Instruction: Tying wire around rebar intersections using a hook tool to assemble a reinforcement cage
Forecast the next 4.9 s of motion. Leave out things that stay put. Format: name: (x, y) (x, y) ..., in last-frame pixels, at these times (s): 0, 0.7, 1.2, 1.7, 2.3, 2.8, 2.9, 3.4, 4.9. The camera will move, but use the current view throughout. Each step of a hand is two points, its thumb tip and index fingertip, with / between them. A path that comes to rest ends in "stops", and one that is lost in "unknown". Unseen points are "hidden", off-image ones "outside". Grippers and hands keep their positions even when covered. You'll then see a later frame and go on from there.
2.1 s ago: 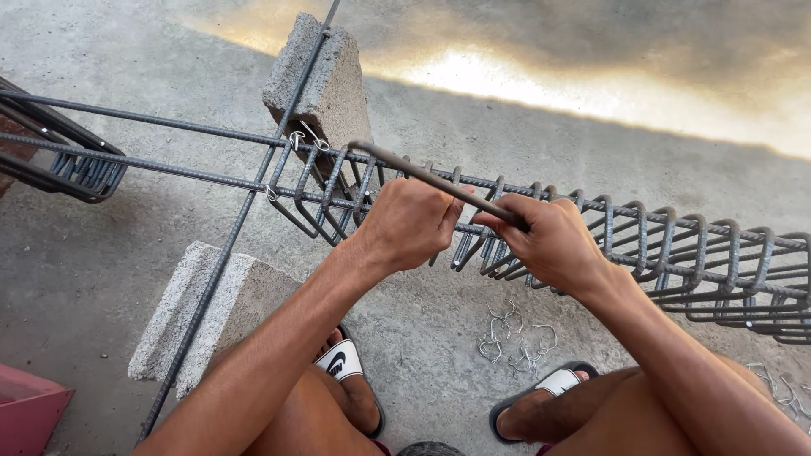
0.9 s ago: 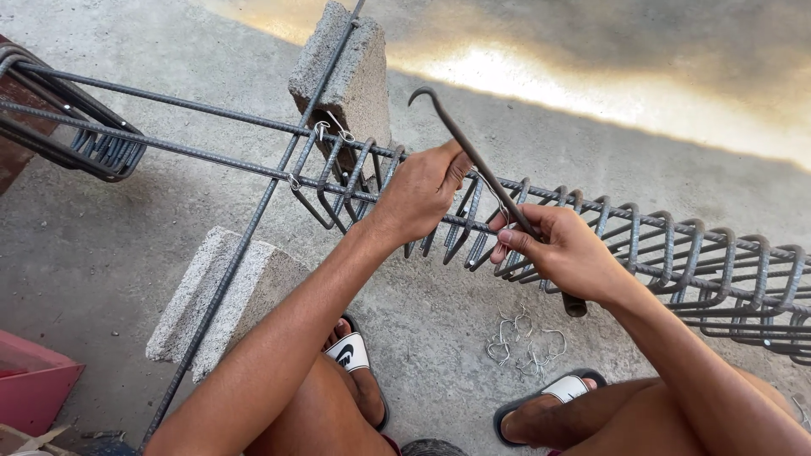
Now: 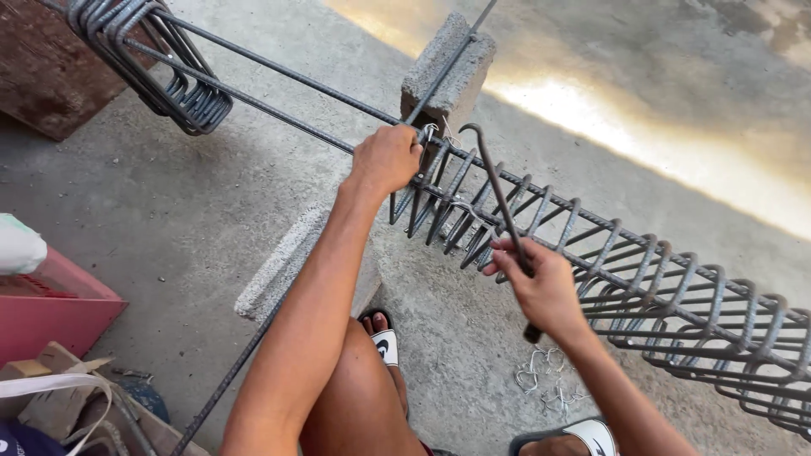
steel hook tool with T-handle: (507, 218) (442, 230) (456, 207) (434, 202) (424, 194) (428, 189) (425, 188) (425, 189) (435, 150)
folded silver tie wire: (473, 215) (421, 217) (419, 204) (415, 198) hidden hidden hidden hidden (419, 177)
left hand: (418, 152)/(411, 158) (417, 155)/(414, 166) (405, 171)/(410, 171) (402, 164)/(409, 167) (403, 160)/(402, 169) (413, 154)/(407, 163) (414, 148)/(407, 157) (417, 149)/(407, 158) (415, 175)/(412, 179)
right hand: (494, 258)/(487, 248) (413, 245)/(414, 245) (420, 218)/(418, 216) (403, 219)/(412, 216) (411, 218)/(411, 219) (412, 218)/(416, 216) (412, 219)/(415, 216) (416, 217)/(412, 216) (420, 185)/(423, 198)

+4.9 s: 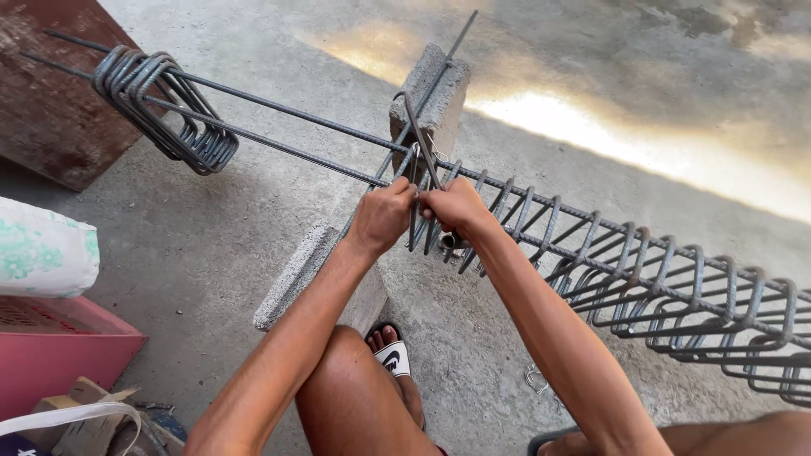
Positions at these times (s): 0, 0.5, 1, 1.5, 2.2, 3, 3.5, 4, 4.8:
steel hook tool with T-handle: (430, 167) (427, 169) (420, 165) (423, 169) (451, 222) (441, 308) (417, 294) (404, 293) (439, 295)
folded silver tie wire: (417, 194) (416, 197) (419, 193) (420, 191) (434, 197) (431, 218) (424, 210) (410, 206) (413, 204)
left hand: (413, 192)/(411, 196) (413, 212)/(399, 188) (420, 217)/(401, 180) (424, 212)/(402, 188) (425, 204)/(396, 197) (426, 202)/(391, 199) (409, 201)/(395, 200) (411, 204)/(392, 204) (421, 200)/(396, 209)
right hand: (418, 202)/(422, 213) (418, 196)/(424, 208) (421, 187)/(431, 207) (421, 196)/(431, 210) (448, 195)/(443, 218) (450, 314)/(434, 345) (428, 300)/(408, 330) (418, 293)/(405, 321) (445, 341)/(426, 324)

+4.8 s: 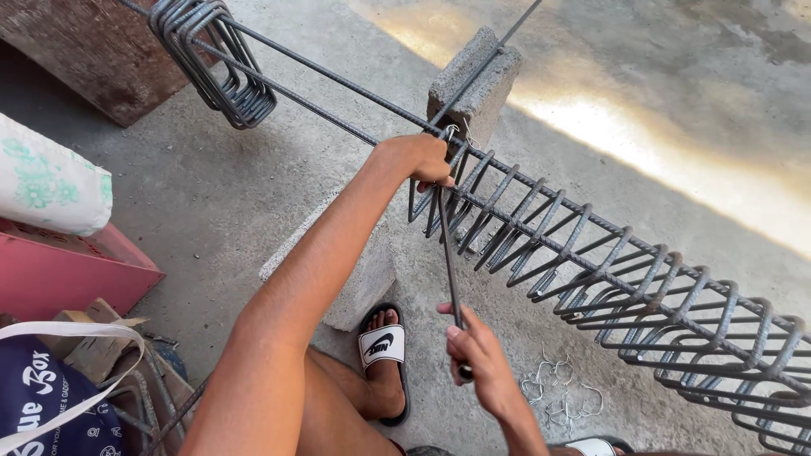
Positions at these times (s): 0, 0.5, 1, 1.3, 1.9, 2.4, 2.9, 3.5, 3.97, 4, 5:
steel hook tool with T-handle: (452, 281) (499, 264) (506, 262) (523, 255) (530, 241) (533, 240) (530, 246) (497, 259) (474, 175) (474, 174) (469, 180)
left hand: (450, 185)/(424, 189) (451, 180)/(428, 191) (450, 177)/(435, 184) (449, 174)/(437, 183) (452, 182)/(437, 178) (450, 184)/(451, 159) (447, 183)/(446, 170) (441, 135)/(436, 128) (442, 189)/(425, 191) (443, 190)/(426, 192) (436, 193)/(419, 196)
right hand: (451, 327)/(434, 308) (524, 313)/(490, 283) (526, 316)/(514, 280) (543, 330)/(544, 280) (569, 290)/(532, 240) (582, 279)/(544, 240) (581, 284)/(542, 249) (496, 340)/(513, 273) (448, 224)/(460, 181) (445, 224)/(458, 180) (462, 202)/(458, 186)

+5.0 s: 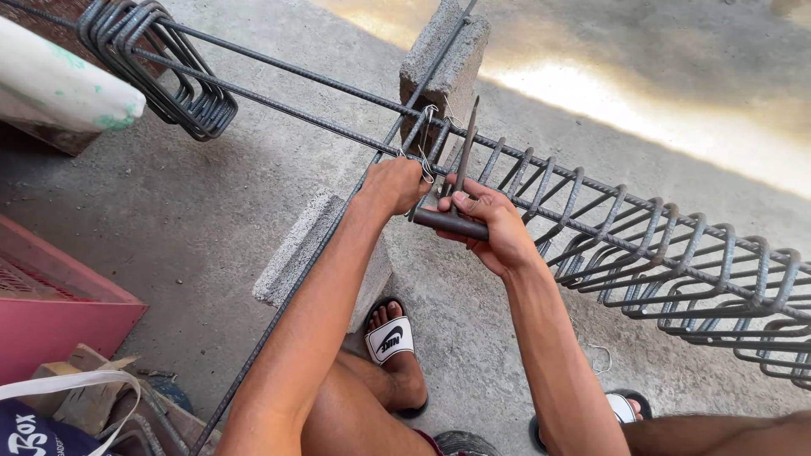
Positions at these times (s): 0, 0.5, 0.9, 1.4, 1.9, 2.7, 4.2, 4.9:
steel hook tool with T-handle: (463, 168) (450, 189) (493, 196) (775, 212) (720, 272) (732, 275) (434, 176) (426, 182)
left hand: (428, 184)/(410, 190) (429, 186)/(410, 192) (431, 186)/(411, 192) (469, 277)/(462, 271) (534, 358)/(538, 345) (536, 357)/(535, 355) (413, 115)/(418, 126) (417, 143)/(426, 147)
right hand: (459, 192)/(452, 176) (447, 211)/(440, 192) (483, 242)/(477, 209) (722, 289)/(697, 247) (755, 327)/(727, 322) (764, 327)/(753, 338) (412, 204)/(411, 198) (400, 206)/(399, 202)

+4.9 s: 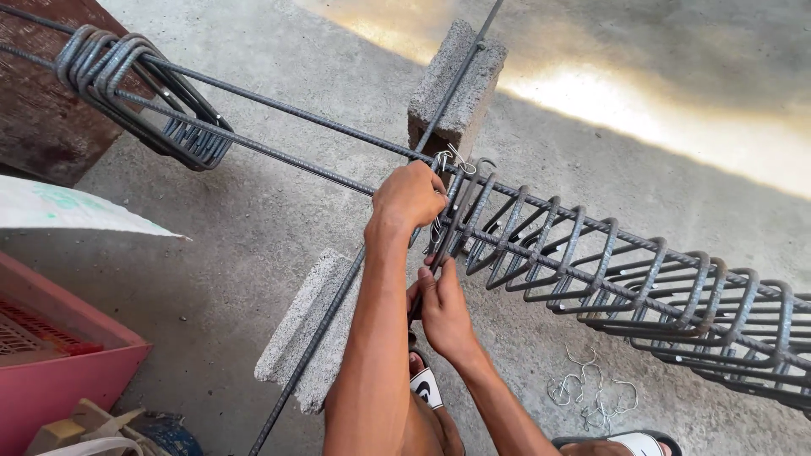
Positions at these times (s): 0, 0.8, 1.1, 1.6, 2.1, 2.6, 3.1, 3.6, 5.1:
steel hook tool with T-handle: (449, 246) (452, 267) (457, 308) (448, 316) (457, 318) (655, 245) (711, 274) (750, 288) (749, 295)
silver tie wire: hidden hidden hidden hidden hidden hidden (705, 306) (734, 343) (709, 327)
left hand: (437, 201)/(446, 202) (438, 198)/(444, 194) (450, 186)/(452, 179) (452, 183)/(453, 177) (452, 184)/(452, 178) (598, 229)/(608, 229) (703, 290)/(722, 292) (730, 317)/(738, 329) (704, 307)/(697, 363)
right hand: (422, 274)/(420, 267) (428, 302)/(425, 296) (441, 337)/(441, 328) (440, 348)/(436, 341) (450, 349)/(444, 338) (656, 266)/(635, 280) (721, 310)/(690, 332) (749, 338)/(725, 357) (734, 336)/(720, 346)

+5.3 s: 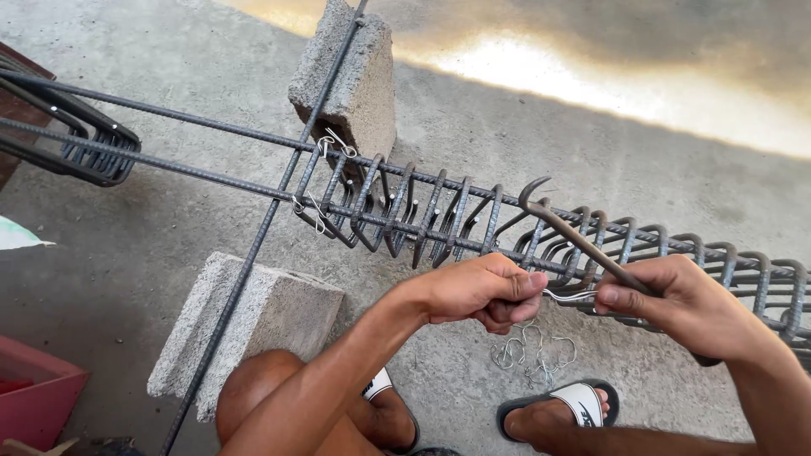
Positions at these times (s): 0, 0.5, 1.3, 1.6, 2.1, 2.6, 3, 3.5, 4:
steel hook tool with T-handle: (606, 262) (576, 276) (543, 247) (530, 252) (511, 319) (509, 315) (518, 303) (566, 246) (549, 243)
silver tie wire: (568, 296) (553, 301) (534, 261) (530, 273) (530, 277) (530, 281) (533, 289) (528, 269) (523, 264)
left hand: (544, 274)/(512, 318) (532, 286)/(500, 317) (519, 243)/(509, 274) (527, 249)/(513, 286) (543, 283)/(510, 319) (540, 260)/(504, 293) (542, 267)/(506, 296) (521, 244)/(463, 267) (506, 244)/(462, 269)
right hand: (602, 297)/(601, 317) (585, 301)/(586, 311) (550, 277)/(562, 271) (545, 278)/(571, 293) (544, 319)/(568, 322) (543, 289)/(569, 306) (541, 304)/(568, 321) (555, 274)/(557, 308) (541, 271)/(553, 301)

